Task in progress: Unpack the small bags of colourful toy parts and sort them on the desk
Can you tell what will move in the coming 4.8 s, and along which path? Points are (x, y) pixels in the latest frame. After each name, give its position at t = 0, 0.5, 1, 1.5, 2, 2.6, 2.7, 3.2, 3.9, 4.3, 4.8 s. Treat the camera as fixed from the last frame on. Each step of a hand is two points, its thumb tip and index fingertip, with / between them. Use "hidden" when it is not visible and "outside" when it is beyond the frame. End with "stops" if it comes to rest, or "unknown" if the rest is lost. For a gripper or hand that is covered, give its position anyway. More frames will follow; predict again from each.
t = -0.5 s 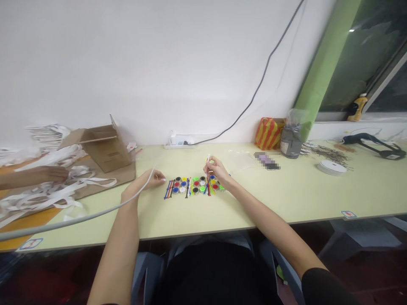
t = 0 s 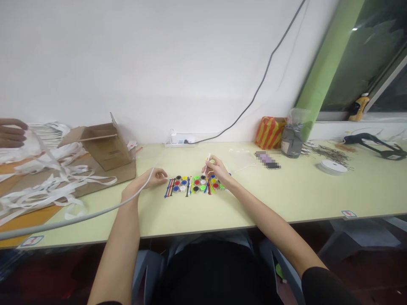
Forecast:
white plastic stick: (207, 164) (202, 169) (194, 176) (172, 183) (172, 186) stops
green plastic disc: (215, 160) (215, 160) (215, 160) hidden hidden hidden hidden (217, 159) (197, 169) stops
green plastic stick: (211, 159) (211, 159) (211, 159) hidden hidden hidden hidden (213, 158) (199, 171) stops
left hand: (168, 180)/(167, 178) (171, 170)/(169, 173) (195, 178)/(195, 181) (173, 177)/(164, 179) (177, 183)/(166, 187) (175, 184)/(165, 187) (174, 184)/(165, 187) (179, 166)/(178, 169) (196, 172)/(197, 166) (197, 174)/(194, 174) (200, 177)/(200, 173)
right hand: (205, 161)/(209, 163) (202, 164)/(206, 168) (195, 174)/(194, 175) (203, 167)/(201, 167) (204, 167)/(202, 166) (205, 166)/(203, 166) (204, 166)/(202, 165) (219, 158)/(215, 153) (200, 169)/(199, 168) stops

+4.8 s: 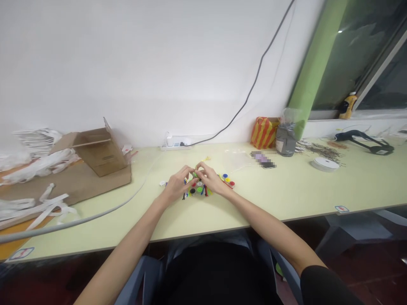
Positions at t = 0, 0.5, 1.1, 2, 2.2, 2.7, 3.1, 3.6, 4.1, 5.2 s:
green plastic disc: (193, 172) (192, 174) (180, 168) (156, 188) stops
green plastic stick: (195, 173) (195, 174) (202, 166) (204, 165) (203, 165) (202, 166) (201, 166) (198, 172) (195, 174) (195, 180)
left hand: (196, 179)/(196, 175) (194, 178)/(193, 179) (183, 169)/(183, 169) (160, 191)/(159, 189) (160, 192)/(157, 189) (159, 192)/(157, 196) (156, 191)/(156, 193) (156, 190)/(154, 195) (195, 179)/(194, 182) (193, 181)/(189, 188)

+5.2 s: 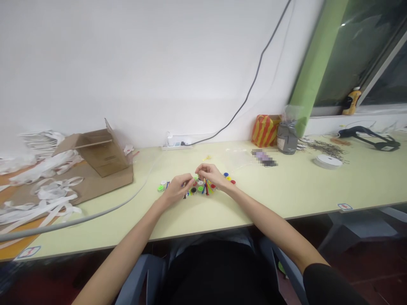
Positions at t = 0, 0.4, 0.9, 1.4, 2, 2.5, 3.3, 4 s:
green plastic stick: (195, 179) (195, 187) (171, 187) (168, 190) stops
yellow plastic disc: (209, 157) (209, 157) (209, 157) (209, 157) (209, 157) (209, 157) (200, 167) (198, 169)
yellow plastic stick: (206, 158) (206, 158) hidden hidden hidden hidden (201, 163) (198, 164)
left hand: (194, 181)/(190, 188) (194, 183)/(193, 187) (169, 184)/(171, 185) (167, 188)/(166, 190) (166, 179)/(163, 182) (180, 156)/(177, 145) (200, 175)/(200, 170) (197, 171)/(200, 169)
right hand: (199, 175)/(197, 174) (199, 176)/(195, 175) (201, 173)/(198, 173) (201, 173)/(198, 173) (201, 172)/(198, 172) (212, 159)/(207, 152) (197, 170)/(201, 169) (200, 169)/(198, 169)

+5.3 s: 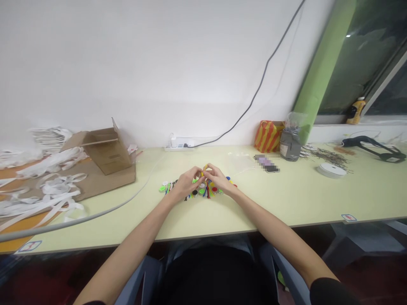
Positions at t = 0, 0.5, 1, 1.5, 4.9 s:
yellow plastic disc: (203, 172) (202, 171) (189, 167) (162, 189) (161, 193)
yellow plastic stick: (205, 169) (204, 170) (208, 166) (210, 166) (163, 195)
left hand: (204, 178)/(203, 176) (203, 178)/(202, 178) (191, 169)/(192, 167) (164, 193)/(165, 188) unknown

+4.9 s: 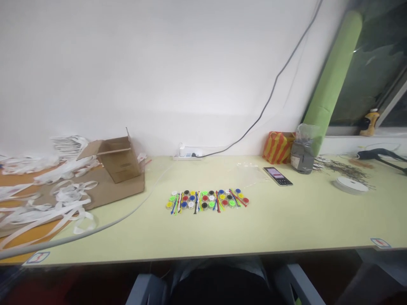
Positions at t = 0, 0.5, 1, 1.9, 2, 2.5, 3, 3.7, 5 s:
blue plastic disc: (238, 191) (238, 191) (238, 191) (238, 191) (238, 191) (233, 180) (220, 185) (210, 182) (212, 183)

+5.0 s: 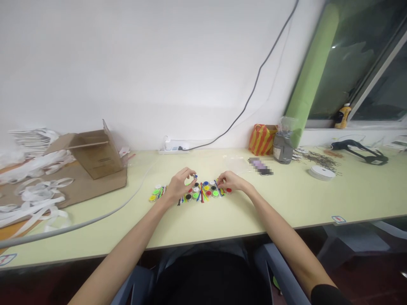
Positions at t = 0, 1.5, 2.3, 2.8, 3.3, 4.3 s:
blue plastic stick: (218, 186) (215, 175) (197, 168) (194, 173) (192, 174) (199, 176)
right hand: (219, 187)/(218, 188) (216, 174)/(218, 175) (202, 169)/(200, 171) (200, 175)/(203, 175) (199, 175)/(203, 175) (200, 175)/(200, 178)

